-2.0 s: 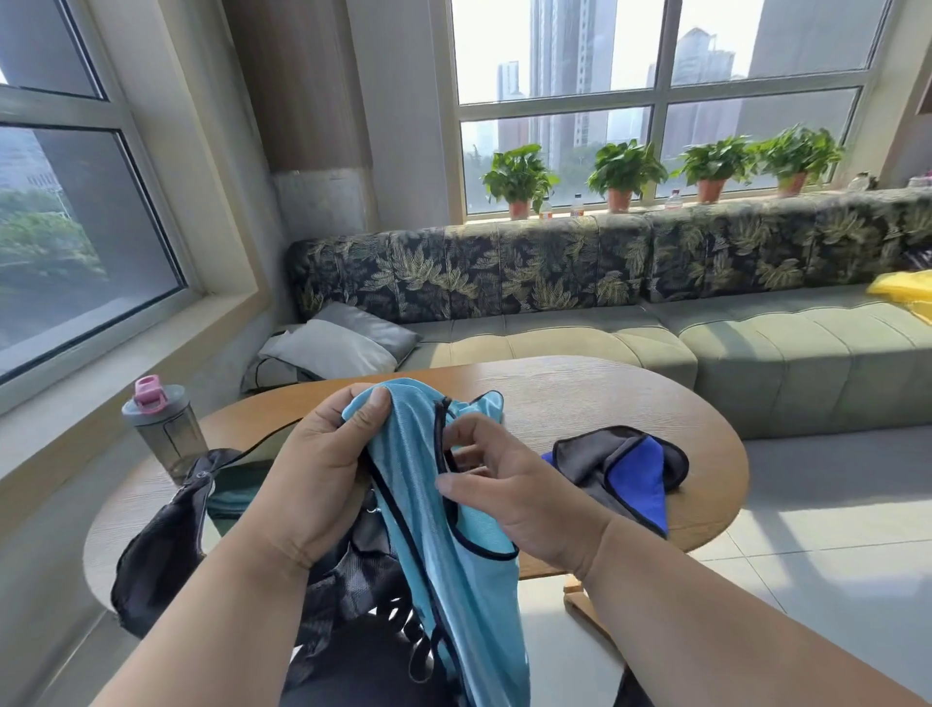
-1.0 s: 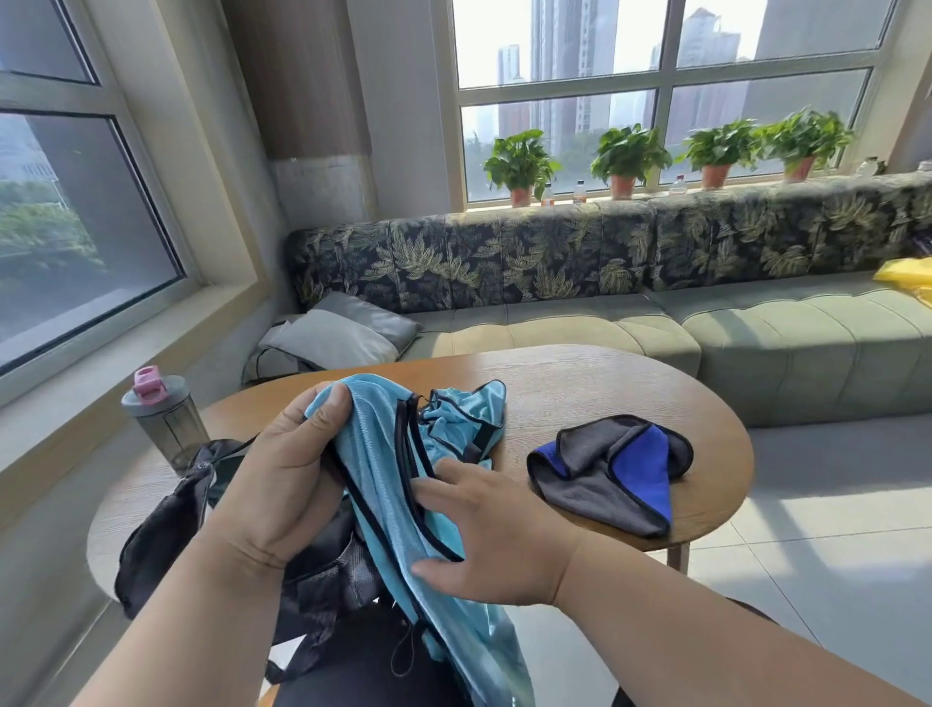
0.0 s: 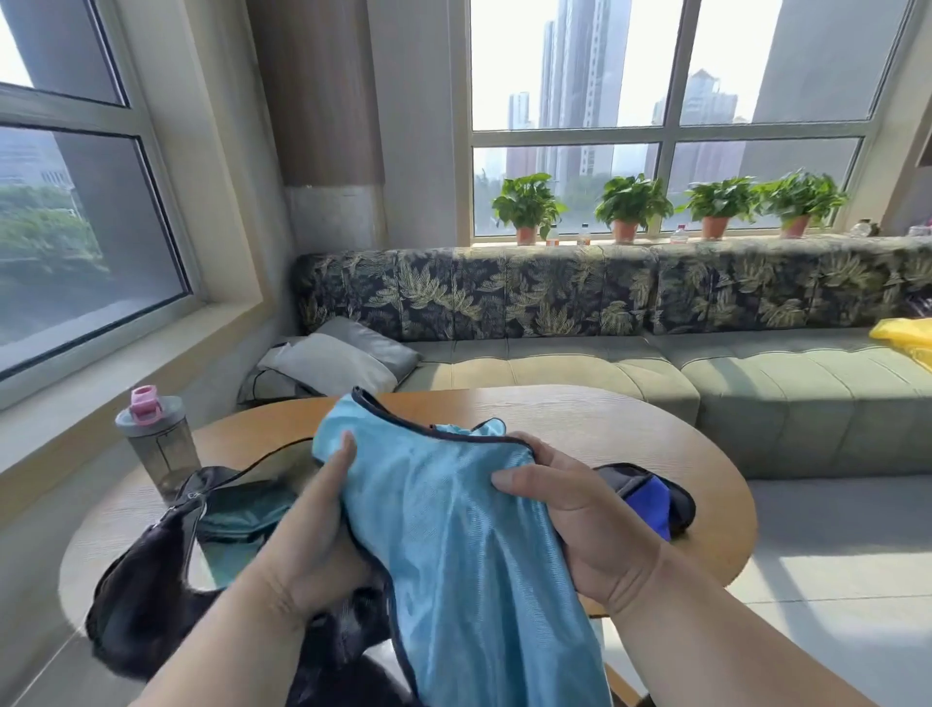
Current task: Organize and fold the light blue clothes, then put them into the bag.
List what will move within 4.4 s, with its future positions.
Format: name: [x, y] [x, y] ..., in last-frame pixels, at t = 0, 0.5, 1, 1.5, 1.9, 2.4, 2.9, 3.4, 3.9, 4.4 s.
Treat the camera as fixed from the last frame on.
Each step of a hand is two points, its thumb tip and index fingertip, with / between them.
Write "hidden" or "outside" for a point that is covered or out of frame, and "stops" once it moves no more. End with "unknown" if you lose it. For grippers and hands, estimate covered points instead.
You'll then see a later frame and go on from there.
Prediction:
light blue sports vest with black trim: [466, 547] [479, 574] [450, 556] [515, 578] [502, 548] [515, 556] [510, 557] [512, 550] [524, 559] [506, 575]
left hand: [358, 428]/[422, 449] [421, 529]/[447, 502] [401, 435]/[417, 437] [390, 463]/[429, 463] [369, 499]/[456, 488] [487, 603]/[527, 568] [434, 496]/[498, 510] [394, 452]/[460, 443] [494, 548]/[517, 525] [430, 484]/[459, 477]
right hand: [491, 488]/[475, 458] [493, 470]/[477, 447] [498, 492]/[480, 489] [528, 446]/[487, 456] [537, 406]/[490, 412] [548, 399]/[502, 408] [541, 410]/[493, 420] [549, 410]/[499, 419] [554, 413]/[503, 423] [547, 430]/[508, 440]

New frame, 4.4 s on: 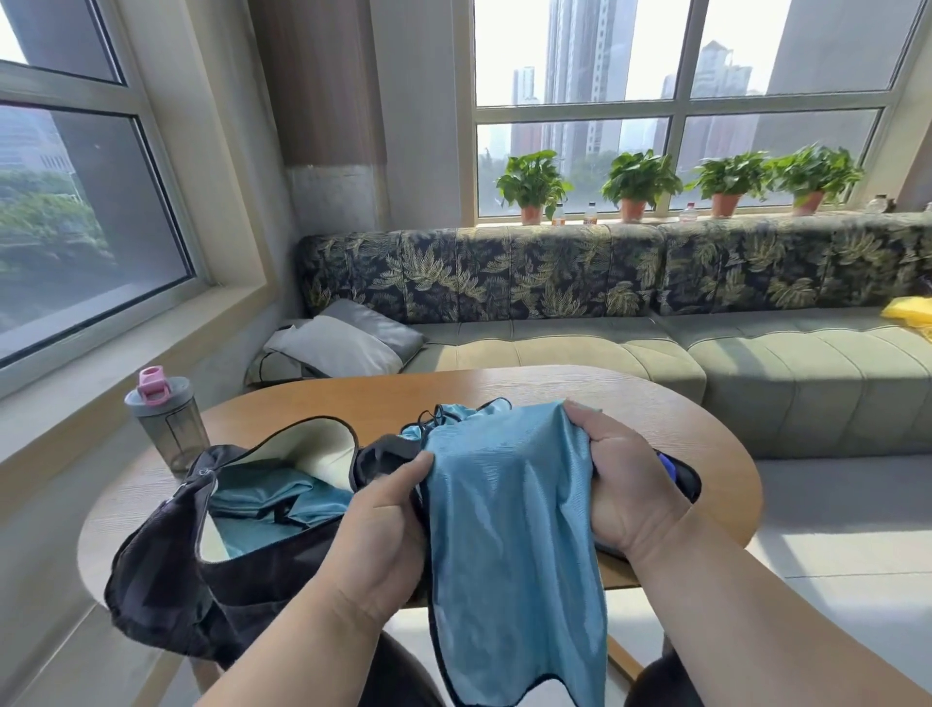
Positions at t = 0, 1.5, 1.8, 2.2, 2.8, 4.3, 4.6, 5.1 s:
light blue sports vest with black trim: [513, 547] [533, 488] [524, 391] [534, 539] [534, 524] [558, 465] [586, 501] [550, 492]
left hand: [437, 459]/[465, 452] [452, 414]/[442, 413] [438, 341]/[441, 326] [460, 597]/[459, 571] [469, 472]/[464, 453] [551, 465]/[499, 394] [557, 450]/[562, 448] [525, 519]/[527, 522]
right hand: [554, 405]/[514, 415] [582, 362]/[570, 384] [605, 307]/[594, 315] [607, 517]/[593, 528] [565, 478]/[569, 474] [590, 446]/[595, 435] [603, 447]/[602, 431] [602, 517]/[593, 510]

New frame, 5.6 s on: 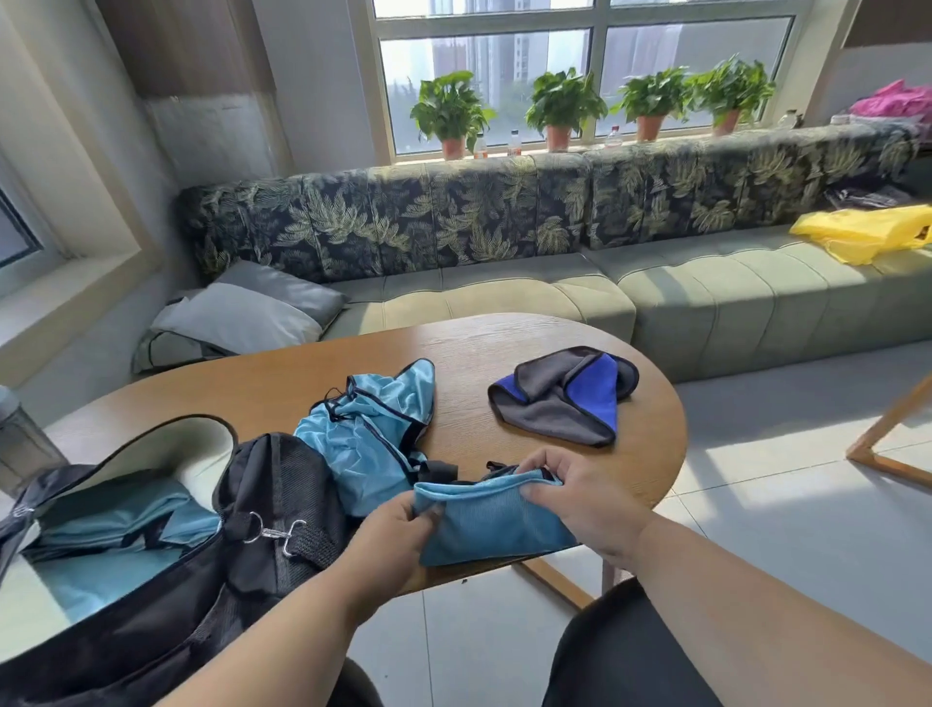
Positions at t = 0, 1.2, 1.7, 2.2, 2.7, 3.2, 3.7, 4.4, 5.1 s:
light blue sports vest with black trim: [488, 520] [368, 542] [193, 561] [121, 489] [78, 543] [94, 507] [96, 546] [93, 593] [65, 598]
black duffel bag: [160, 576] [160, 576] [160, 576] [156, 617] [132, 624] [152, 614] [140, 603] [113, 612] [96, 623]
left hand: [440, 501]/[454, 506] [327, 494]/[338, 483] [37, 540]/[31, 519] outside outside outside outside outside outside
right hand: [520, 485]/[517, 479] [397, 533]/[368, 481] [197, 554]/[199, 551] [139, 457]/[131, 473] [73, 515]/[98, 515] [110, 505]/[93, 520] [52, 594]/[62, 623] [46, 593]/[82, 583] outside

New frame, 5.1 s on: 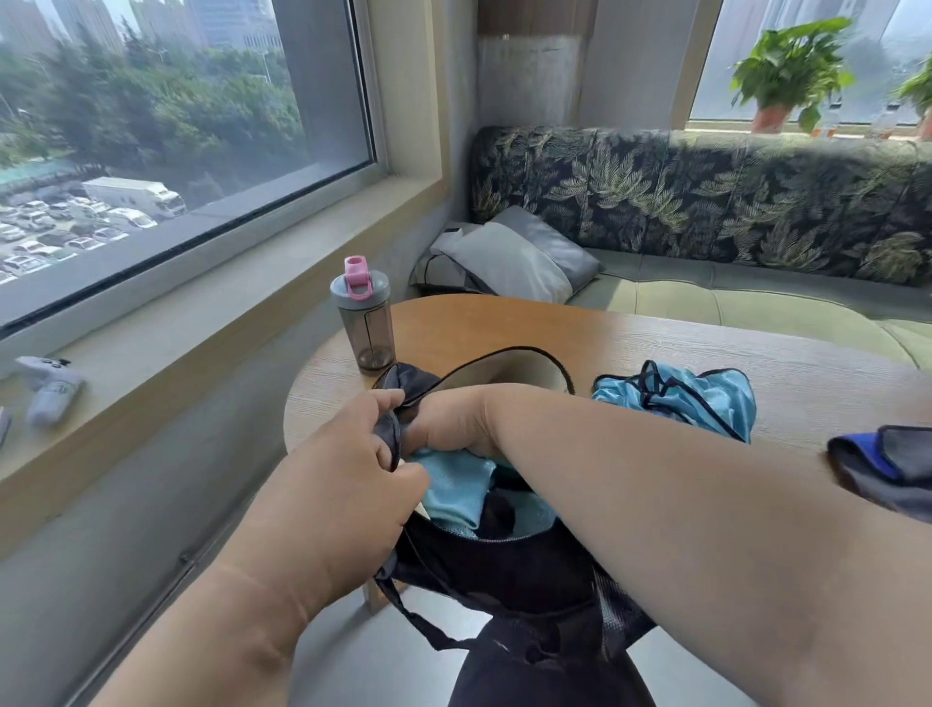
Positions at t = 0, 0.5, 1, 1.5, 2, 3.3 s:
light blue sports vest with black trim: [459, 488] [458, 499] [462, 512] [467, 515] [472, 448] [485, 469]
light blue sports vest with black trim: [677, 404] [677, 404] [677, 404] [677, 404] [677, 404] [693, 445]
black duffel bag: [481, 525] [474, 527] [479, 534] [481, 535] [475, 526] [446, 486]
left hand: [400, 462]/[413, 392] [400, 452]/[413, 388] [406, 462]/[420, 398] [405, 459]/[421, 401] [408, 477]/[421, 417] [692, 463]/[669, 427]
right hand: [404, 465]/[403, 461] [412, 447]/[402, 447] [419, 463]/[414, 457] [425, 474]/[426, 467] [423, 518]/[399, 479] [726, 509]/[736, 530]

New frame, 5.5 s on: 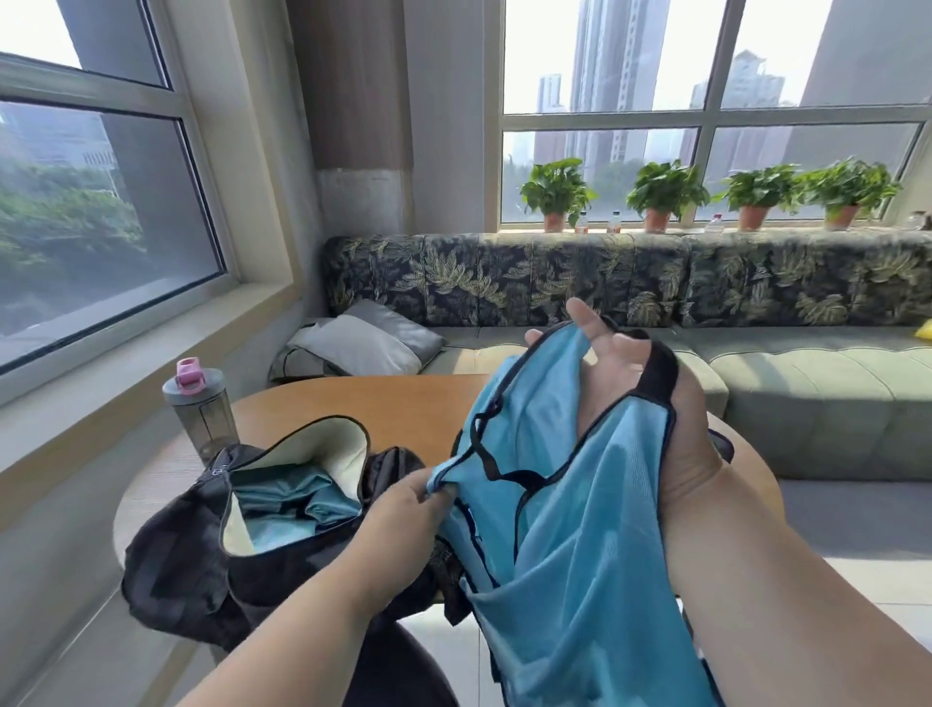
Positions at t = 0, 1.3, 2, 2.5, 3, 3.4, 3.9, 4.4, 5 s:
light blue sports vest with black trim: [575, 539] [503, 535] [545, 557] [499, 532] [513, 567] [494, 582] [495, 552] [500, 555] [508, 579]
left hand: [454, 479]/[474, 490] [486, 526]/[453, 435] [446, 513]/[392, 539] [310, 464]/[272, 476] [392, 481]/[378, 429] [468, 496]/[449, 446] [418, 430]/[416, 482] [431, 452]/[451, 455] [406, 423]/[422, 430]
right hand: [593, 338]/[553, 321] [520, 389]/[500, 375] [665, 336]/[668, 295] [662, 347]/[657, 317] [647, 327]/[629, 323] [474, 482]/[460, 449] [488, 453]/[485, 404] [510, 447]/[506, 392] [534, 423]/[532, 384]

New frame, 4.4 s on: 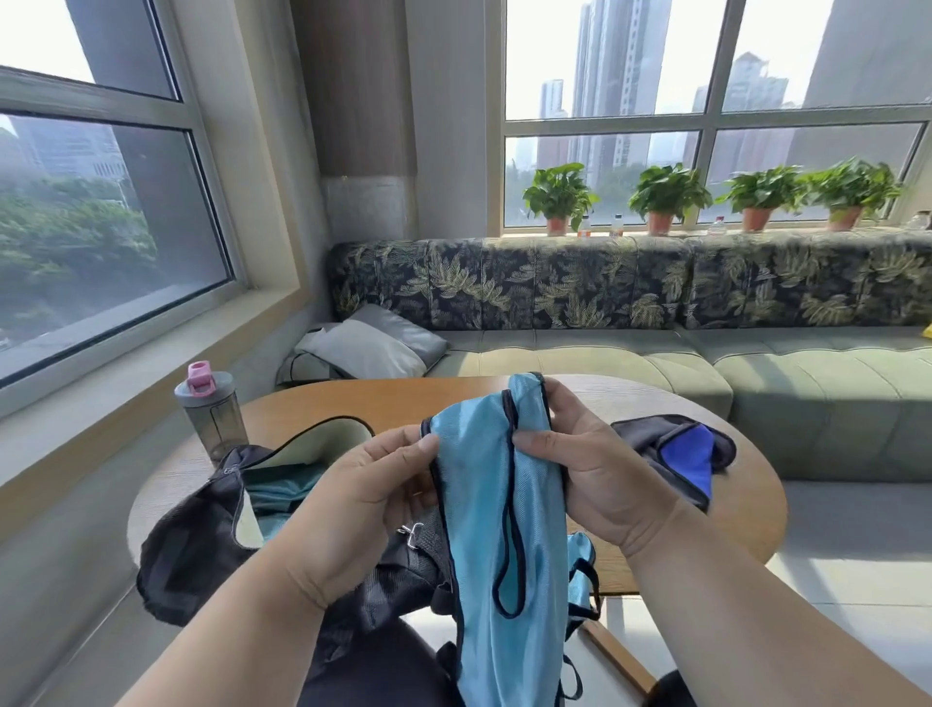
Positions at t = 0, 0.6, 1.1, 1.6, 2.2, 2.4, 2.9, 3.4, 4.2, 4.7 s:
light blue sports vest with black trim: [502, 547] [512, 569] [514, 566] [519, 571] [496, 539] [496, 538] [507, 517] [507, 532] [443, 520] [438, 525]
left hand: [435, 446]/[455, 449] [411, 418]/[426, 426] [471, 418]/[445, 372] [508, 426]/[504, 435] [442, 385]/[478, 389] [443, 374]/[481, 370] [439, 345]/[477, 343] [459, 366]/[472, 356] [405, 378]/[422, 355] [388, 388]/[398, 377]
right hand: [511, 441]/[507, 389] [535, 419]/[532, 381] [529, 400]/[526, 411] [528, 407]/[475, 407] [512, 424]/[491, 438] [498, 418]/[498, 417] [490, 404]/[485, 388] [493, 414]/[518, 389] [456, 535]/[442, 491] [490, 551]/[502, 541]

